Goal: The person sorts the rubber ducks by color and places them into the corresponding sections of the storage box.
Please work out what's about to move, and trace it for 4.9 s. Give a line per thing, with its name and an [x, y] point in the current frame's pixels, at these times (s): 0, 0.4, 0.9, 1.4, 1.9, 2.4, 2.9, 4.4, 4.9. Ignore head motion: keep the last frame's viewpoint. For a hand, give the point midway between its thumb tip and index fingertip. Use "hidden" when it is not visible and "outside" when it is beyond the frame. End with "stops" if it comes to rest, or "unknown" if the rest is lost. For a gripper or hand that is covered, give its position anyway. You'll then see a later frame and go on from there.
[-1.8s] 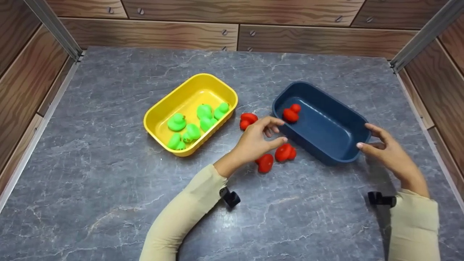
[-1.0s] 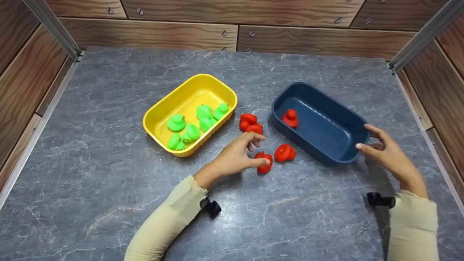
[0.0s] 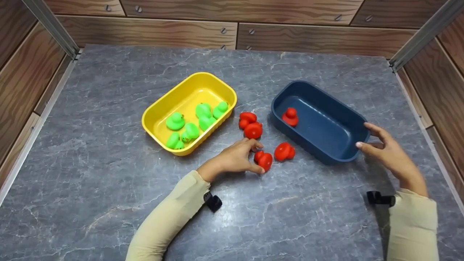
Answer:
red rubber duck: [263, 160] [263, 161] [264, 161] [263, 160] [266, 157] [272, 148] [277, 144] [316, 135] [319, 132]
left hand: [268, 163] [268, 164] [267, 165] [267, 164] [270, 161] [275, 153] [281, 148] [318, 140] [320, 138]

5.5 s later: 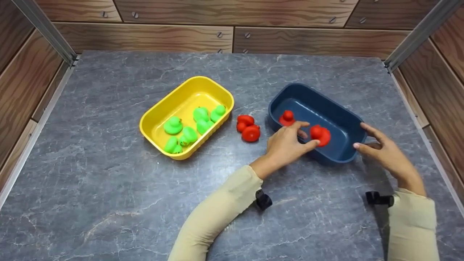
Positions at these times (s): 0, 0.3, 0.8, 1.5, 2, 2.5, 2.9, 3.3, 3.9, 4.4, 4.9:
left hand: [319, 136] [316, 138] [311, 147] [297, 153] [293, 154] [291, 154] [291, 155] [289, 156] [287, 157] [287, 157] [293, 152]

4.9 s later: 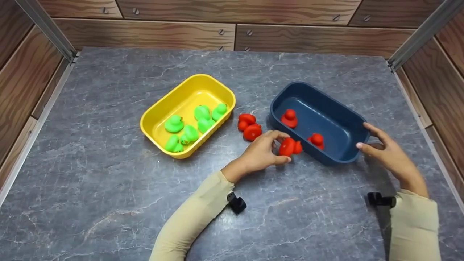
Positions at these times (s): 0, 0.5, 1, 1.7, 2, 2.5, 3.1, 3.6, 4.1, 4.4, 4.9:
red rubber duck: [290, 147] [293, 141] [299, 133] [303, 132] [304, 130] [311, 129] [304, 133] stops
left hand: [295, 152] [298, 146] [303, 138] [308, 137] [309, 135] [315, 133] [314, 133] [304, 139] [283, 134] [273, 133] [266, 134]

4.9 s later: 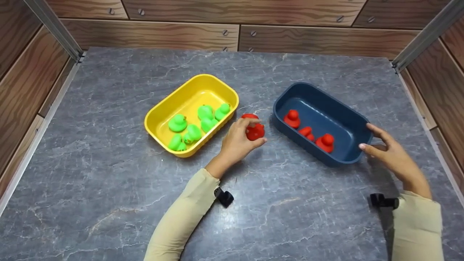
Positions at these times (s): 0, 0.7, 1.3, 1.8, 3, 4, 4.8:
red rubber duck: [255, 132] [257, 132] [258, 134] [259, 135] [266, 130] [281, 125] [288, 118]
left hand: [269, 134] [263, 136] [262, 139] [261, 139] [268, 135] [282, 131] [289, 124]

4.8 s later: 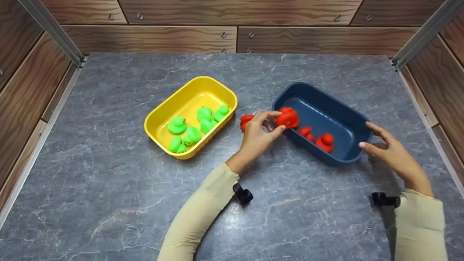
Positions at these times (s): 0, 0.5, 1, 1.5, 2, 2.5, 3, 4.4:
red rubber duck: [286, 118] [288, 112] [294, 111] [300, 110] [302, 110] [291, 116] stops
left hand: [288, 124] [290, 119] [297, 117] [303, 118] [304, 117] [304, 119] [285, 119] [261, 126]

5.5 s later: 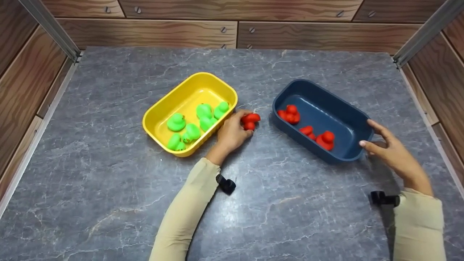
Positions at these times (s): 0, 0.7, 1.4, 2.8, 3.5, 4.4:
red rubber duck: [251, 120] [257, 119] [271, 117] [309, 110] [315, 108] [309, 116]
left hand: [258, 126] [266, 125] [279, 124] [315, 117] [322, 114] [321, 120]

